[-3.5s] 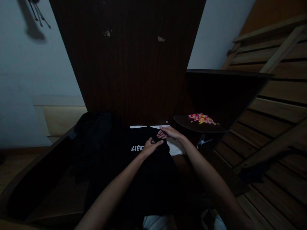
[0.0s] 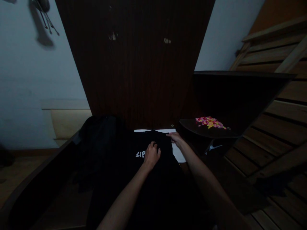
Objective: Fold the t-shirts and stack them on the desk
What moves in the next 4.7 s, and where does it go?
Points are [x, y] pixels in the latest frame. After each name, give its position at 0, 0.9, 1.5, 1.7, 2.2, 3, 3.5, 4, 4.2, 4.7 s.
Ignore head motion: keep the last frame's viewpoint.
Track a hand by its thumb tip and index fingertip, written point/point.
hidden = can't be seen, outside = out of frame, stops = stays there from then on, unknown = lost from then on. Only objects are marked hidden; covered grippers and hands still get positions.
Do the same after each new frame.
left hand: [158, 149]/[159, 147] [159, 145]/[160, 143] [157, 149]/[157, 144] [159, 147]/[160, 143] [179, 170]/[181, 157] [176, 159]/[170, 150] [165, 152]/[165, 150] [121, 132]/[119, 130] stops
right hand: [166, 135]/[169, 135] [168, 137]/[166, 136] [163, 137]/[168, 135] [164, 138]/[169, 136] [167, 136]/[168, 136] [167, 149]/[173, 145] [169, 152]/[172, 146] [167, 146]/[169, 140] [164, 138]/[168, 136] [169, 158]/[169, 152]

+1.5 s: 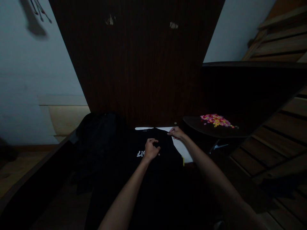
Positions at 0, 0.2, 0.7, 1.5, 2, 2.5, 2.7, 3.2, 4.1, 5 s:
left hand: [159, 148]/[159, 142] [161, 146]/[162, 142] [183, 171]/[185, 158] [179, 160]/[173, 150] [168, 151]/[167, 150] [121, 130]/[118, 128] [121, 131]/[117, 127] [121, 132]/[119, 129] [121, 132]/[119, 129] [157, 142]/[158, 138]
right hand: [165, 135]/[170, 133] [166, 136]/[171, 135] [169, 134]/[170, 135] [169, 148]/[176, 144] [172, 151]/[175, 144] [170, 145]/[172, 139] [166, 137]/[170, 134] [172, 158]/[172, 151] [175, 160]/[170, 154] [183, 160]/[181, 159]

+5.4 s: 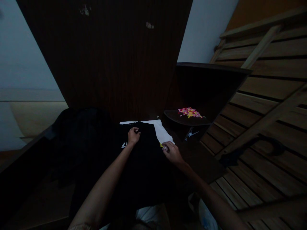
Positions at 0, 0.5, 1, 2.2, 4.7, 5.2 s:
left hand: [139, 133]/[139, 130] [141, 138]/[142, 134] [168, 176]/[164, 171] [172, 171]/[172, 170] [110, 117]/[109, 118] [125, 121]/[122, 122]
right hand: [164, 148]/[161, 147] [163, 145]/[165, 151] [160, 150]/[166, 154] [163, 150]/[166, 151] [149, 122]/[151, 122] [134, 122]/[136, 122]

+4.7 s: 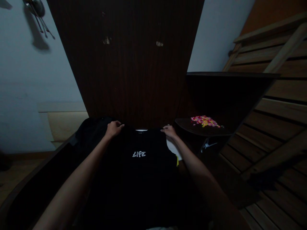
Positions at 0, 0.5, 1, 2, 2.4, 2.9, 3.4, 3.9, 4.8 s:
black printed t-shirt: [136, 174] [138, 176] [142, 179] [142, 180] [143, 179] [142, 180] [140, 181] [137, 183] [137, 189]
left hand: [123, 125]/[122, 126] [136, 129]/[134, 130] [139, 138]/[140, 135] [140, 138]/[141, 136] [140, 138]/[140, 135] [141, 139]/[141, 135] [138, 138]/[133, 138] [147, 155]/[145, 160] [137, 172]/[128, 162]
right hand: [160, 131]/[161, 130] [145, 131]/[146, 131] [142, 136]/[140, 135] [140, 137]/[141, 136] [142, 136]/[141, 137] [144, 136]/[138, 131] [137, 136]/[137, 133] [137, 134]/[140, 131] [139, 132]/[142, 130]

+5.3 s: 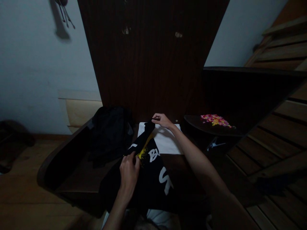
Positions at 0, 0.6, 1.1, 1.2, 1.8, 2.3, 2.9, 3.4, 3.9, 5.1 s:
black printed t-shirt: [143, 171] [135, 163] [130, 149] [134, 154] [146, 156] [148, 160] [146, 158] [146, 157] [145, 158] [141, 159]
left hand: [136, 156]/[136, 152] [123, 138]/[124, 138] [133, 122]/[135, 120] [140, 126]/[140, 126] [148, 130]/[146, 129] [148, 142]/[146, 146] [144, 139]/[143, 141] [147, 146]/[141, 143] [145, 149]/[141, 152] [126, 163]/[121, 166]
right hand: [150, 121]/[153, 121] [159, 108]/[162, 110] [170, 111]/[175, 115] [170, 116]/[174, 119] [170, 121]/[173, 122] [169, 126]/[172, 128] [172, 125]/[174, 126] [173, 128]/[172, 128] [158, 133]/[156, 132] [158, 132]/[156, 132]

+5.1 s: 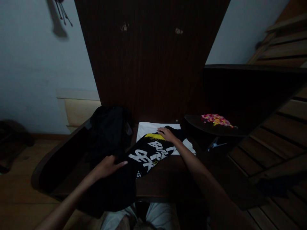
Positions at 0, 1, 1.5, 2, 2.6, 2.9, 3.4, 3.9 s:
black printed t-shirt: [140, 160] [137, 154] [137, 154] [134, 150] stops
left hand: [125, 164]/[120, 167] [104, 151]/[97, 151] [96, 152]/[96, 152] [92, 135]/[89, 129] [99, 128]/[89, 124] [100, 134]/[90, 130] [96, 130]/[88, 126] [90, 121]/[90, 123]
right hand: [158, 132]/[156, 132] [166, 130]/[168, 127] [167, 130]/[172, 130] [176, 128]/[176, 130] [180, 140]/[183, 140] [184, 145]/[183, 136] [183, 145]/[184, 141] [151, 134]/[150, 132]

